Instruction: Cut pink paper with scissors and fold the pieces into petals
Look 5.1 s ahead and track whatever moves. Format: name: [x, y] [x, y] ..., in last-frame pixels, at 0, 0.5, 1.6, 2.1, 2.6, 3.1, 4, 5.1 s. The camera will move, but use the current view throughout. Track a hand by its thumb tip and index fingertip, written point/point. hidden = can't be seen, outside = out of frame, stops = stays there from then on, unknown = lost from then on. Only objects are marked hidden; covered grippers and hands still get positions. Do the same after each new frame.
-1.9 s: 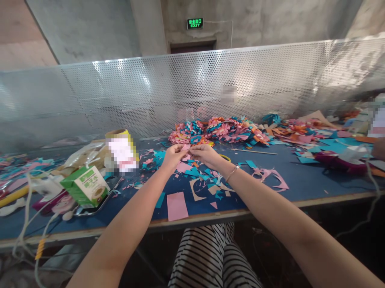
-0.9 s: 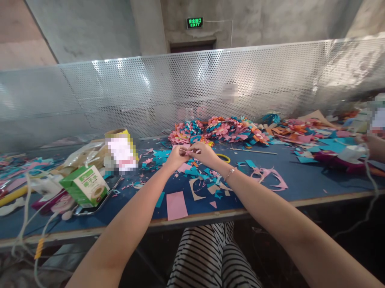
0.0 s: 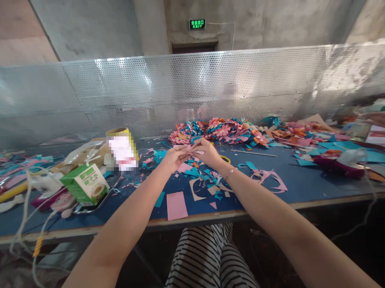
pink paper square: [189, 150] [189, 150] [188, 149] [190, 148] [191, 149] [192, 151] [181, 152] [181, 151]
left hand: [189, 151]/[190, 146] [190, 152]/[188, 145] [192, 152]/[190, 146] [194, 151]/[191, 144] [196, 152]/[192, 146] [194, 158]/[195, 148] [173, 156]/[172, 152] [175, 164]/[179, 162]
right hand: [191, 153]/[189, 153] [192, 153]/[188, 153] [192, 152]/[191, 154] [189, 153]/[190, 147] [190, 153]/[192, 148] [190, 156]/[193, 152] [186, 168]/[185, 167] [188, 166]/[184, 162]

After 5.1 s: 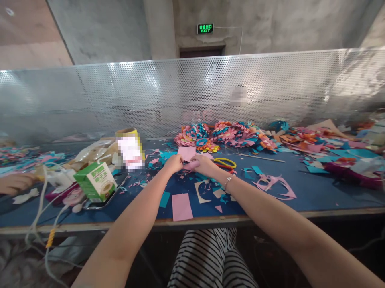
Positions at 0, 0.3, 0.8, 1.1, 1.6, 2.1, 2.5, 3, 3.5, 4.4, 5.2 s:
pink paper square: [186, 153] [186, 153] [191, 152] [192, 152] [194, 153] [193, 154] [193, 150] [194, 148] [193, 149] [198, 156] [196, 152]
small pink paper piece: [191, 165] [196, 156] [198, 150] [197, 151] [199, 155] [198, 156] hidden hidden hidden hidden hidden
left hand: [180, 165]/[184, 163] [180, 165]/[183, 163] [189, 156]/[190, 153] [190, 153]/[187, 155] [193, 156]/[190, 155] [193, 157]/[192, 156] [198, 159]/[197, 152] [194, 151]/[194, 149] [191, 149]/[189, 149] [194, 155]/[193, 153] [193, 151]/[190, 149]
right hand: [193, 168]/[189, 164] [197, 161]/[195, 152] [200, 157]/[196, 145] [200, 154]/[198, 145] [205, 150]/[200, 142] [204, 152]/[198, 140] [201, 151]/[199, 139] [198, 152]/[197, 139] [200, 151]/[196, 144] [201, 151]/[198, 144] [201, 149]/[194, 144]

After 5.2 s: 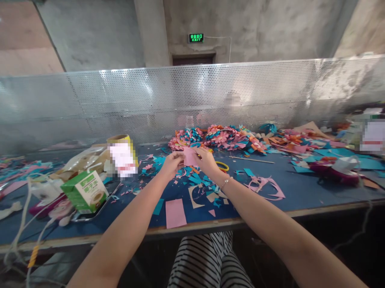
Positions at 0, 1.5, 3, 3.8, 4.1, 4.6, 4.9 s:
right hand: [194, 154]/[188, 149] [191, 154]/[192, 154] [194, 152]/[195, 156] [191, 155]/[196, 160] [189, 157]/[192, 162] [187, 162]/[191, 166] [187, 167]/[191, 170]

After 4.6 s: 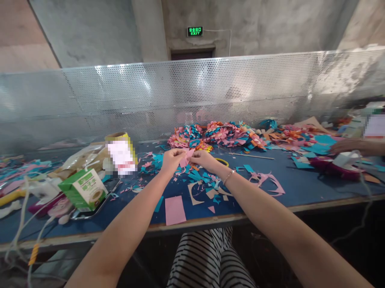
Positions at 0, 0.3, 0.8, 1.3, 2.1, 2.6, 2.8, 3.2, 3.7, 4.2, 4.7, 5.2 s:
left hand: [186, 153]/[186, 152] [184, 152]/[184, 151] [186, 153]/[187, 152] [187, 153]/[188, 151] [186, 153]/[188, 152] [185, 152]/[186, 151] [186, 153]/[187, 152] [188, 154]/[187, 154] [188, 153]/[186, 154] [187, 153]/[186, 153] [190, 155]/[188, 157] [176, 145]/[176, 150]
right hand: [186, 160]/[190, 163] [186, 164]/[190, 167] [192, 150]/[192, 151] [192, 150]/[193, 152] [192, 149]/[194, 152] [192, 149]/[192, 154] [192, 149]/[194, 154] [191, 149]/[194, 155] [190, 151]/[194, 156] [189, 154]/[194, 159] [189, 157]/[195, 161] [187, 171]/[189, 173]

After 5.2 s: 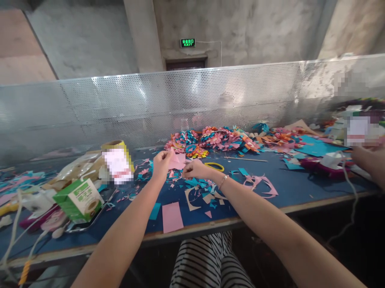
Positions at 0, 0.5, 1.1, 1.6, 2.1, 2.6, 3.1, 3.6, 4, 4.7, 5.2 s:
pink paper square: [177, 160] [181, 164] [183, 165] [186, 161] [185, 163] [182, 156] [178, 157] [178, 161] [176, 158] [172, 154] [170, 154]
scissors with red and yellow handles: [214, 166] [214, 166] [214, 166] [214, 166] [214, 166] [214, 166] [214, 166] [204, 168] [200, 166] [188, 163] [186, 164]
left hand: [173, 151]/[173, 156] [182, 157]/[183, 160] [184, 158]/[184, 163] [184, 159]/[184, 163] [183, 159]/[184, 161] [178, 155]/[173, 154] [182, 157]/[175, 157] [183, 160]/[179, 158] [182, 158]/[178, 154] [176, 153]/[172, 151] [175, 153]/[171, 150]
right hand: [184, 177]/[186, 179] [185, 162]/[186, 167] [183, 172]/[187, 171] [185, 163]/[188, 163] [187, 158]/[191, 159] [192, 153]/[197, 153] [186, 158]/[189, 159] [207, 174]/[209, 169] unknown

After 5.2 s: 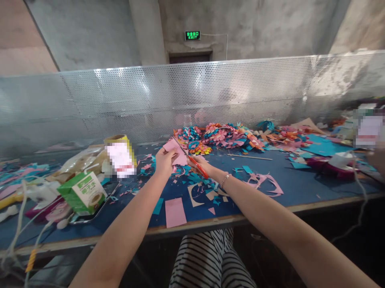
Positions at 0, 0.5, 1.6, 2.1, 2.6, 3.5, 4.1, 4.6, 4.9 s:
scissors with red and yellow handles: [191, 159] [191, 159] [196, 152] [193, 156] hidden hidden [193, 160] stops
right hand: [185, 161]/[189, 162] [184, 159]/[189, 165] [189, 151]/[192, 158] [188, 161]/[192, 163] unknown

